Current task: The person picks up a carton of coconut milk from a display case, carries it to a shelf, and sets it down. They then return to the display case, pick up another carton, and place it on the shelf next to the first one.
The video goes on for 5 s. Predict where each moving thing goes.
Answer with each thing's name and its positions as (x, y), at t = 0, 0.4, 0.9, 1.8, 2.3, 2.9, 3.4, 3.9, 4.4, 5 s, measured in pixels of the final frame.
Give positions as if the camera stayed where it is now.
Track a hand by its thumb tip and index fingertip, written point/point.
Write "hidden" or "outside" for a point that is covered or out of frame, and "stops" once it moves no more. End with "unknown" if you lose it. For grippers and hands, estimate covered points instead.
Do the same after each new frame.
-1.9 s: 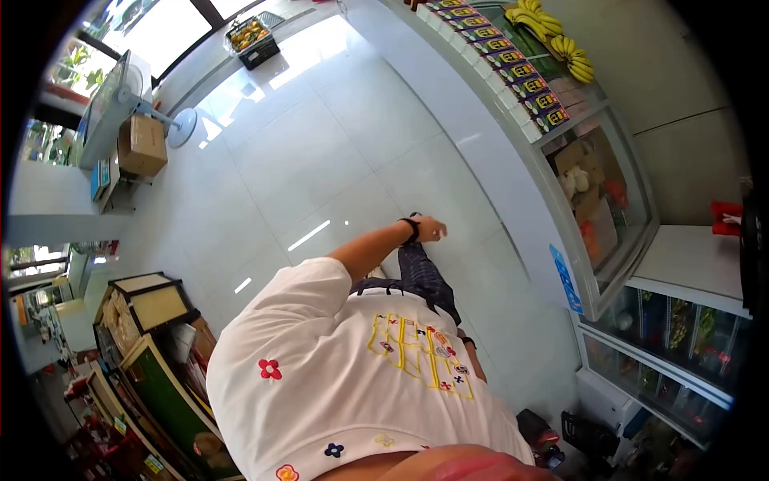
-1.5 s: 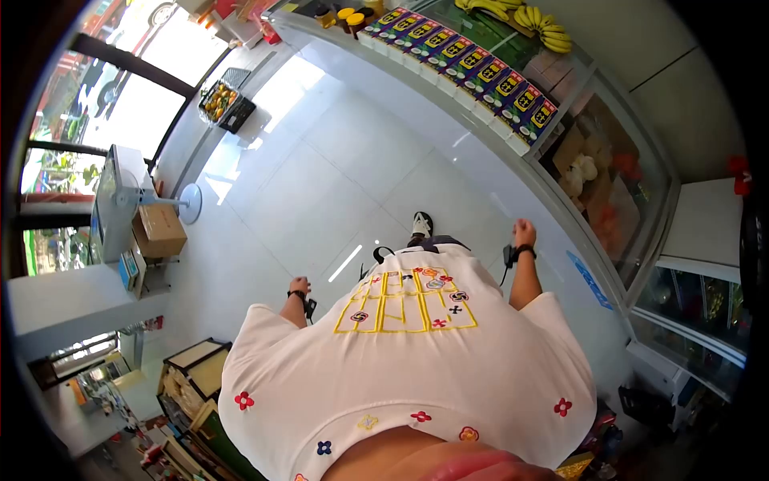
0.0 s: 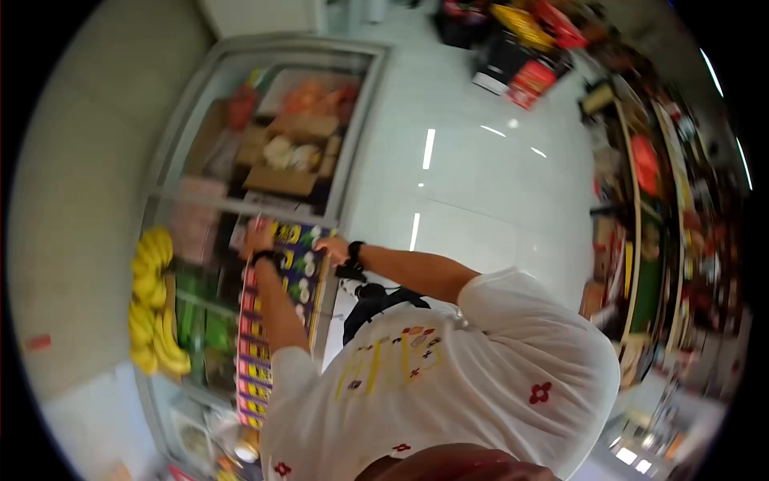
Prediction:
blue and red coconut milk carton: (292, 234) (319, 220) (522, 225) (618, 257) (637, 288) (644, 315) (648, 314) (657, 315) (657, 319) (642, 332)
left hand: (274, 213)/(265, 218) (281, 213)/(269, 207) (503, 213)/(491, 189) (628, 243)/(631, 233) (652, 278)/(659, 276) (656, 309)/(659, 306) (657, 307)/(658, 304) (666, 309)/(666, 305) (666, 319)/(668, 313) (646, 334)/(646, 326)
right hand: (321, 257)/(315, 247) (359, 232)/(352, 224) (545, 246)/(530, 227) (612, 279)/(604, 277) (625, 308)/(618, 304) (634, 330)/(626, 330) (643, 325)/(637, 328) (649, 325)/(648, 332) (650, 326)/(644, 328) (642, 334)/(636, 332)

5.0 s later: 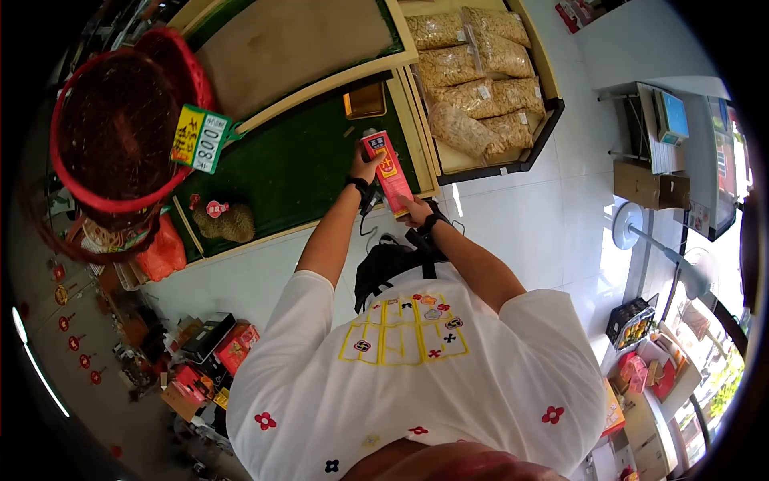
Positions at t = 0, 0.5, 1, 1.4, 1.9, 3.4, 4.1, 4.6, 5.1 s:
blue and red coconut milk carton: (388, 172) (393, 153) (395, 154) (394, 156) (394, 156) hidden hidden hidden hidden
left hand: (386, 150)/(362, 136) (390, 139)/(377, 130) (393, 169)/(384, 152) (376, 226)/(377, 217) (381, 302)/(383, 300) (428, 420)/(428, 418) (442, 393)/(444, 389) (420, 441)/(420, 439) (452, 432)/(453, 429)
right hand: (398, 192)/(400, 196) (404, 192)/(401, 173) (451, 189)/(450, 191) (474, 195)/(477, 197) (416, 217)/(421, 212) (362, 382)/(363, 381) (353, 397)/(352, 393) (374, 422)/(372, 417) (383, 438)/(381, 434)

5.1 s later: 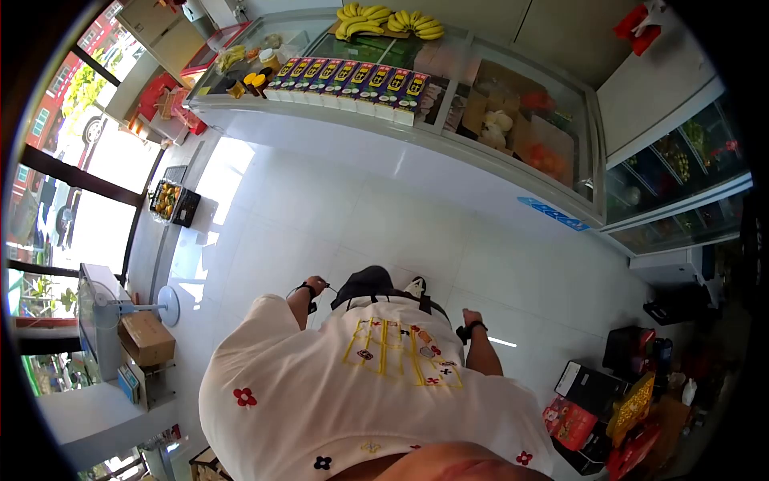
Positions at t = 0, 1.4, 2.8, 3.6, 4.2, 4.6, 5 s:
blue and red coconut milk carton: (412, 93) (413, 92) (424, 111) (413, 137) (343, 227) (305, 298) (262, 334)
left hand: (325, 282)/(326, 281) (389, 150)/(386, 148) (424, 122)/(409, 117) (416, 161)/(393, 150) (351, 234)/(352, 234) (304, 294)/(298, 296) (252, 338)/(257, 337)
right hand: (462, 307)/(462, 313) (421, 77)/(424, 67) (426, 86)/(433, 87) (420, 111)/(416, 107) (315, 205)/(302, 209) (273, 308)/(263, 310) (235, 355)/(231, 359)

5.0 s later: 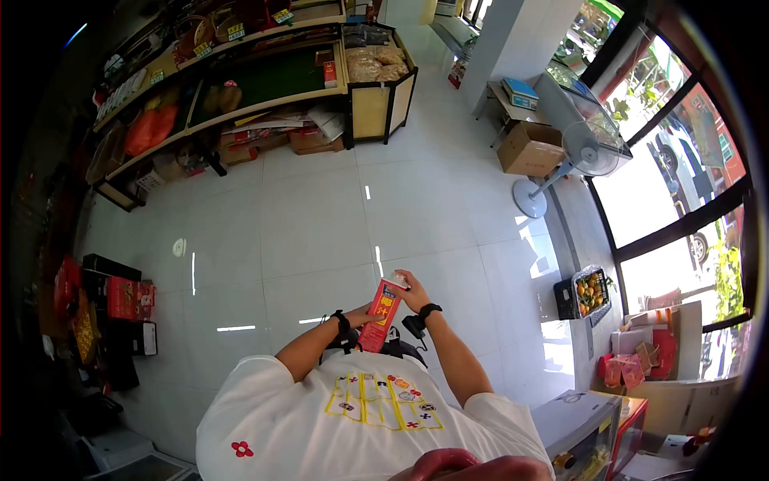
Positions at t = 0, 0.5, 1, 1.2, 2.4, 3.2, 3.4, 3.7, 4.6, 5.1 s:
blue and red coconut milk carton: (381, 315) (374, 237) (344, 194) (332, 189) (339, 104) (307, 61) (312, 63) (317, 73) stops
left hand: (383, 314)/(386, 307) (375, 241)/(377, 240) (347, 196)/(348, 201) (334, 190)/(335, 197) (340, 104)/(338, 115) (309, 63)/(309, 73) (313, 63)/(312, 73) (319, 71)/(316, 82) (313, 100)/(316, 102) (325, 128)/(327, 131)
right hand: (391, 285)/(397, 270) (378, 213)/(387, 207) (347, 172)/(358, 171) (330, 168)/(340, 166) (349, 97)/(355, 107) (311, 71)/(317, 73) (320, 73)/(322, 75) (336, 94)/(339, 98) (352, 55)/(358, 56) (228, 4)/outside

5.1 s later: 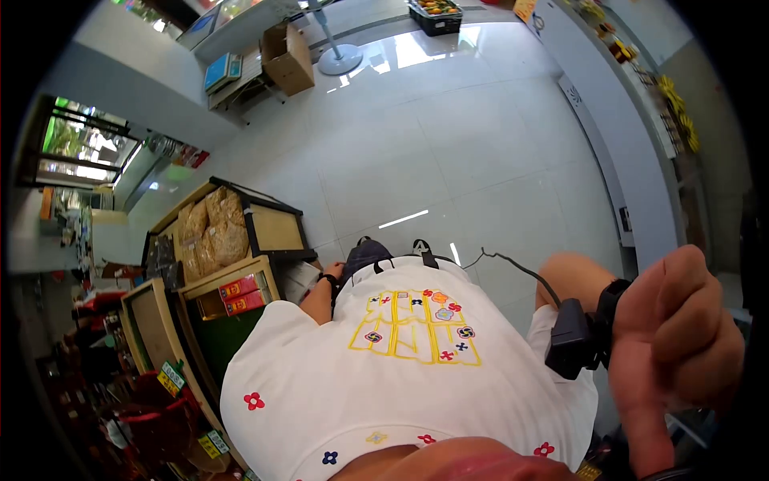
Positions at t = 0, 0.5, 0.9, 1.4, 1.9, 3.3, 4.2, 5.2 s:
blue and red coconut milk carton: hidden hidden (679, 149) (679, 149) (679, 149) (679, 149) (673, 156) (668, 164)
left hand: (342, 262)/(343, 261) (391, 209)/(390, 210) (434, 148)/(437, 147) (440, 140)/(439, 143) (524, 120)/(522, 123) (641, 146)/(641, 150) (674, 155)/(670, 144) (666, 151)/(653, 151)

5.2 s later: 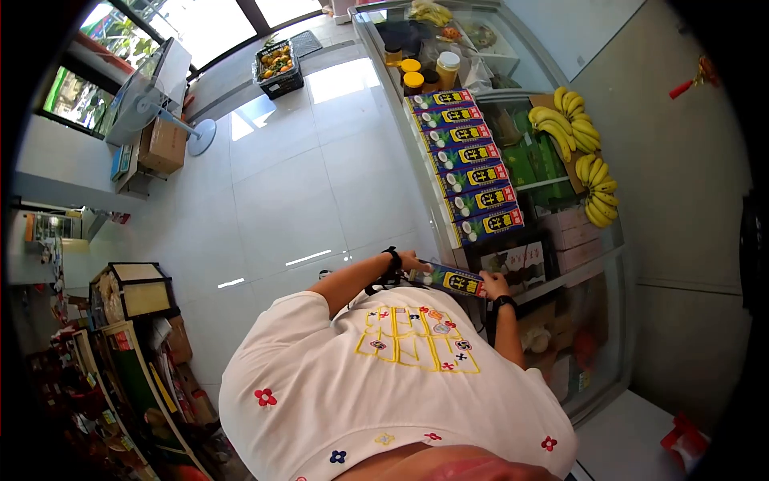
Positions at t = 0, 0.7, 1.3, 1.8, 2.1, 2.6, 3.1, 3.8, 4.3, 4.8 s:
blue and red coconut milk carton: (454, 280) (329, 262) (265, 298) (218, 303) (201, 301) (180, 298) (159, 332) (155, 379) (135, 387) (140, 370)
left hand: (431, 266)/(415, 261) (295, 269)/(303, 278) (248, 317)/(263, 314) (207, 326)/(223, 325) (187, 321)/(200, 320) (173, 317)/(182, 318) (155, 349)/(165, 346) (158, 389)/(161, 393) (134, 396)/(133, 400) (138, 388)/(138, 382)
right hand: (482, 268)/(487, 275) (333, 241)/(352, 246) (239, 277)/(255, 271) (197, 291)/(213, 282) (183, 285)/(199, 283) (162, 286)/(171, 286) (141, 321)/(147, 316) (140, 366)/(145, 373) (130, 372)/(127, 375) (134, 361)/(134, 357)

